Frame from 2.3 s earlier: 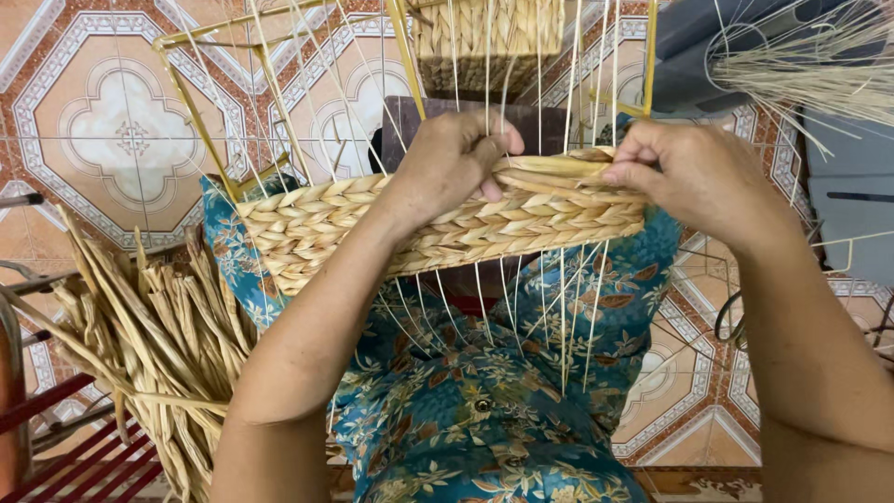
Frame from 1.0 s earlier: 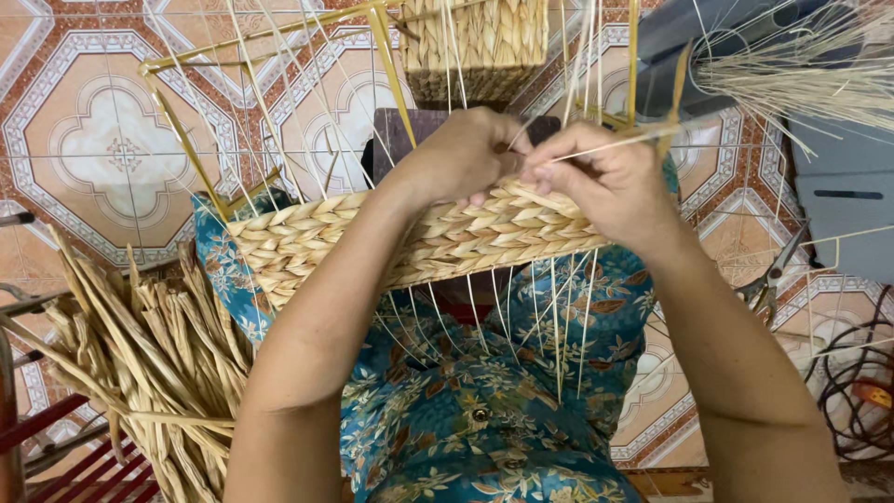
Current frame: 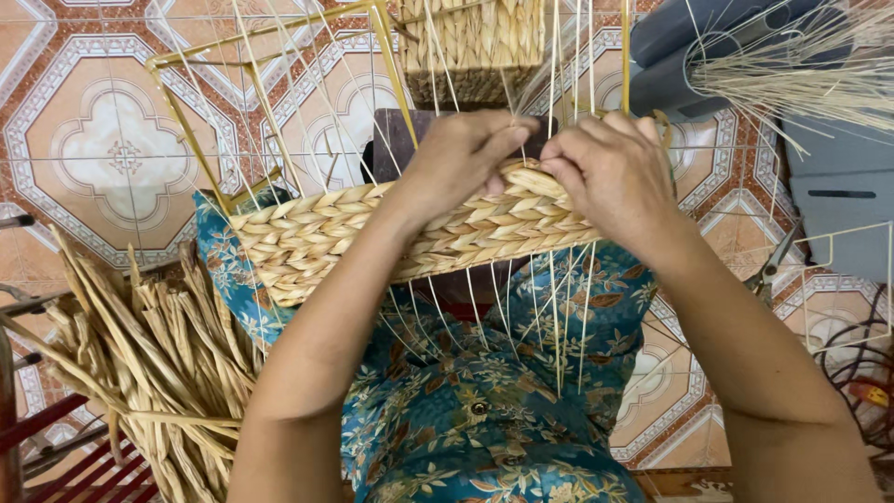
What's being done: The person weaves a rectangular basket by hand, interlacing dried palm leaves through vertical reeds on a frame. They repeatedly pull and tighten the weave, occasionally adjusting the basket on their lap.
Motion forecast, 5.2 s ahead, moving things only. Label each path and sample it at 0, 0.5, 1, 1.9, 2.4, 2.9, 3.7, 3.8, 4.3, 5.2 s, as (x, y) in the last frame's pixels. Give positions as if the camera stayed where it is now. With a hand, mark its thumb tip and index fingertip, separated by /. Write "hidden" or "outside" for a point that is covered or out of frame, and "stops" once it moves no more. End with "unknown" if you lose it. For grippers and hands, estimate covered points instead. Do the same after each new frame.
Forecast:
partly woven basket on a wire frame: (426, 221) (425, 222) (416, 233) (404, 227) (404, 227) (422, 205) (415, 216) stops
long dried palm leaf strand: hidden hidden hidden (78, 398) (499, 258) (713, 235) (731, 141) (729, 139) (733, 141) (777, 190)
shorter dried palm leaf strand: (650, 123) (664, 135) hidden hidden hidden hidden hidden hidden hidden (680, 104)
left hand: (517, 134)/(526, 125) (213, 290)/(213, 272) (178, 379)/(175, 366) (91, 397)/(114, 386) (409, 356)/(418, 351) (465, 225)/(473, 204) (509, 176)/(503, 167) (510, 181)/(504, 171) (512, 156)/(504, 149) (528, 169)/(526, 163)
right hand: (548, 166)/(557, 161) (633, 186)/(629, 170) (614, 214)/(613, 202) (665, 239)/(666, 224) (556, 213)/(537, 185) (824, 161)/(818, 152) (539, 162)/(539, 145) (535, 167)/(534, 140) (531, 181)/(554, 164) (564, 111)/(563, 97)

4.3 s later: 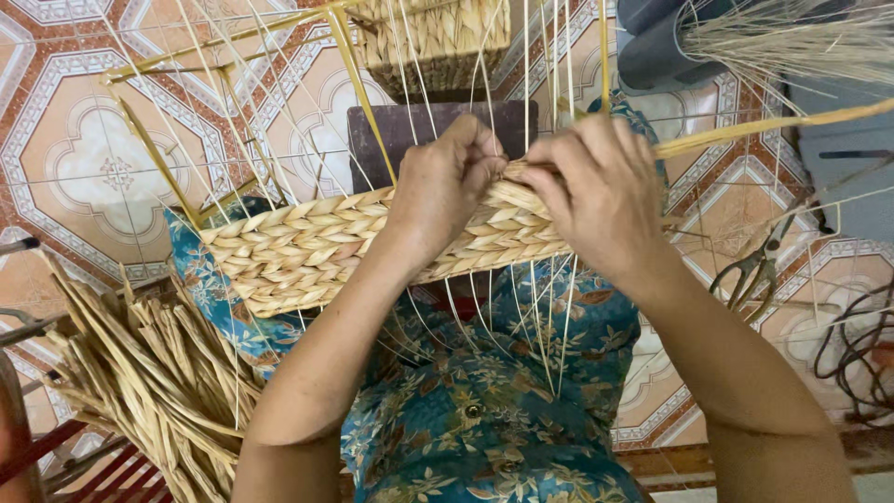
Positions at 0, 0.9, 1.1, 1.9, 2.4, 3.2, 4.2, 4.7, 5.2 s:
partly woven basket on a wire frame: (405, 226) (408, 227) (408, 230) (406, 226) (407, 227) (417, 236) (407, 243) (377, 224) (387, 232)
long dried palm leaf strand: (726, 133) (775, 181) (788, 254) (708, 234) (777, 128) (709, 83) (767, 143) (694, 106) (742, 122)
shorter dried palm leaf strand: hidden (673, 90) (589, 80) (591, 153) (573, 173) (570, 189) (551, 192) (543, 191) (625, 62)
left hand: (498, 159)/(488, 152) (515, 171)/(513, 164) (515, 157)/(515, 158) (510, 127)/(515, 125) (541, 173)/(549, 162) (543, 161)/(547, 152) (538, 154)/(538, 149) (535, 133)/(535, 123) (548, 148)/(538, 147)
right hand: (520, 184)/(541, 164) (549, 109)/(547, 94) (624, 88)/(606, 85) (636, 158)/(642, 145) (598, 172)/(595, 160) (652, 99)/(635, 102) (584, 182)/(587, 179) (583, 209)/(596, 197) (579, 141)/(578, 136)

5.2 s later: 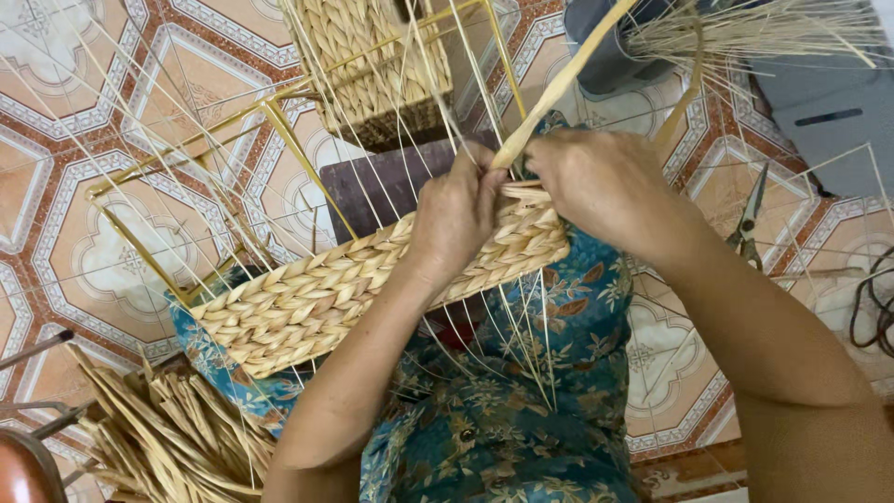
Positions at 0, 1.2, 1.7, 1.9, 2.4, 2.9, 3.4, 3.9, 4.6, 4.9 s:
long dried palm leaf strand: (676, 119) (598, 204) (610, 93) (592, 78) (588, 64) (565, 62) (509, 48) (536, 47) (465, 52) (567, 134)
shorter dried palm leaf strand: (566, 77) (550, 165) (551, 178) (563, 187) (558, 186) (551, 204) (555, 199) (560, 192) (572, 194) (578, 192)
left hand: (502, 173)/(494, 173) (467, 154)/(466, 132) (530, 164)/(520, 162) (515, 169)/(504, 170) (514, 162)/(499, 155) (514, 157)/(507, 131) (525, 164)/(507, 155) (514, 173)/(504, 185) (525, 167)/(520, 161) (518, 166)/(510, 146)
right hand: (528, 162)/(527, 157) (572, 184)/(581, 165) (568, 162)/(565, 154) (550, 145)/(534, 145) (533, 132)/(525, 126) (547, 175)/(540, 166) (504, 120)/(514, 105) (512, 97)/(505, 58) (535, 145)/(534, 128) (606, 136)/(603, 116)

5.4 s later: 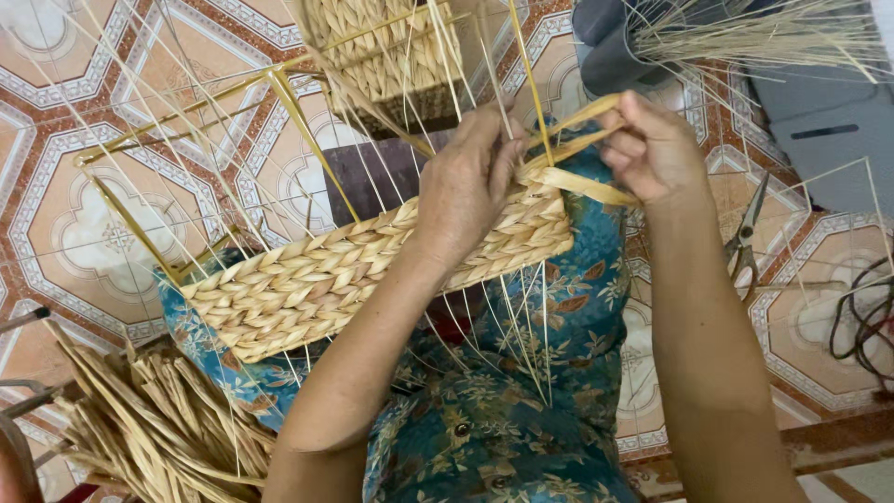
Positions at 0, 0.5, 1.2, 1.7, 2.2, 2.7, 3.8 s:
long dried palm leaf strand: (594, 112) (654, 72) (573, 64) (508, 58) (464, 63) (453, 63) (471, 71)
shorter dried palm leaf strand: (587, 187) (592, 191) (602, 191) (593, 159) (691, 113) (565, 147) hidden
left hand: (519, 139)/(511, 120) (501, 145)/(488, 119) (543, 166)/(547, 136) (546, 145)/(539, 149) (535, 134)/(537, 138) (527, 131)/(532, 136) (512, 133)/(505, 120)
right hand: (621, 94)/(610, 106) (694, 64)/(682, 73) unknown

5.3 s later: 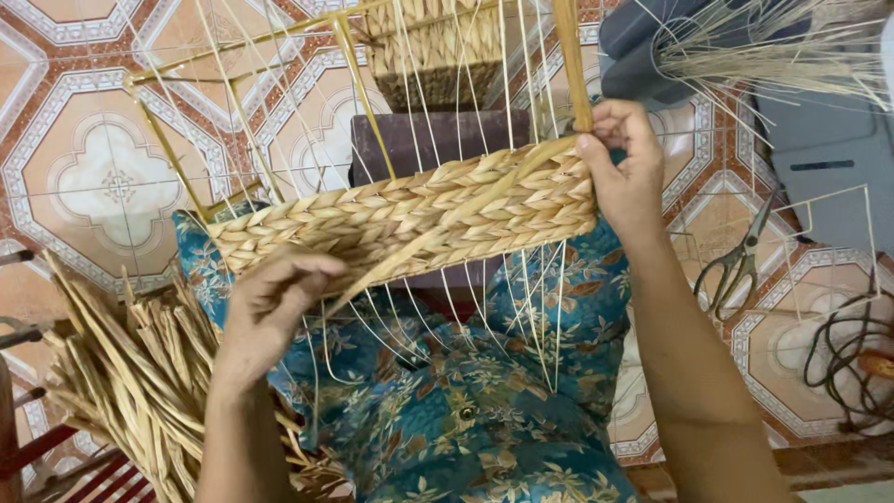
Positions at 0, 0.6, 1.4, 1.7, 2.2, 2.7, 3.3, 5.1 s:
partly woven basket on a wire frame: (402, 212) (389, 231) (391, 226) (397, 223) (400, 218) (400, 214) (400, 216) (398, 224)
long dried palm leaf strand: (571, 63) (340, 145) outside outside (299, 131) (299, 160) (504, 154) (352, 170)
shorter dried palm leaf strand: (447, 224) (447, 224) (447, 224) (447, 224) (447, 224) (461, 206) (392, 52) (309, 121)
left hand: (323, 280)/(337, 270) (542, 154)/(551, 130) outside/(510, 20) outside (476, 120)/(466, 75) (472, 187)/(450, 139) (468, 142)/(445, 134) (196, 188)/(159, 161)
right hand: (581, 138)/(592, 116) (530, 132)/(508, 106) (553, 128)/(549, 123) (547, 125)/(548, 120) (540, 125)/(545, 116) (561, 103)/(560, 96) (536, 130)/(541, 124) (508, 145)/(509, 138)

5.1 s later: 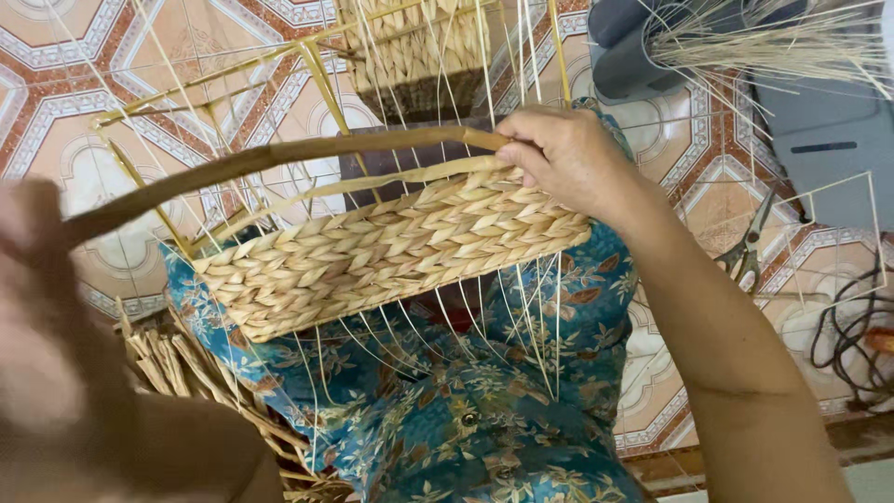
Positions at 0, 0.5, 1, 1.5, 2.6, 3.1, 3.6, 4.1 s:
long dried palm leaf strand: (342, 186) (322, 189) (309, 215) (471, 172) (307, 168) (254, 270) (251, 281) (246, 302)
shorter dried palm leaf strand: (293, 151) (520, 64) (461, 188) (303, 281) (419, 207) (425, 141) (431, 74) (188, 145)
left hand: (180, 226)/(140, 200) (499, 62)/(498, 83) (436, 181)/(419, 142) (455, 203)/(457, 162) (403, 179)/(398, 169) (413, 198)/(413, 181) (446, 113)/(451, 122) (437, 170)/(366, 64)
right hand: (498, 154)/(499, 146) (523, 126)/(517, 116) (501, 147)/(497, 137) (511, 104)/(504, 106) (478, 144)/(477, 141) (468, 143)/(461, 138) (475, 139)/(470, 133) (450, 157)/(445, 150)

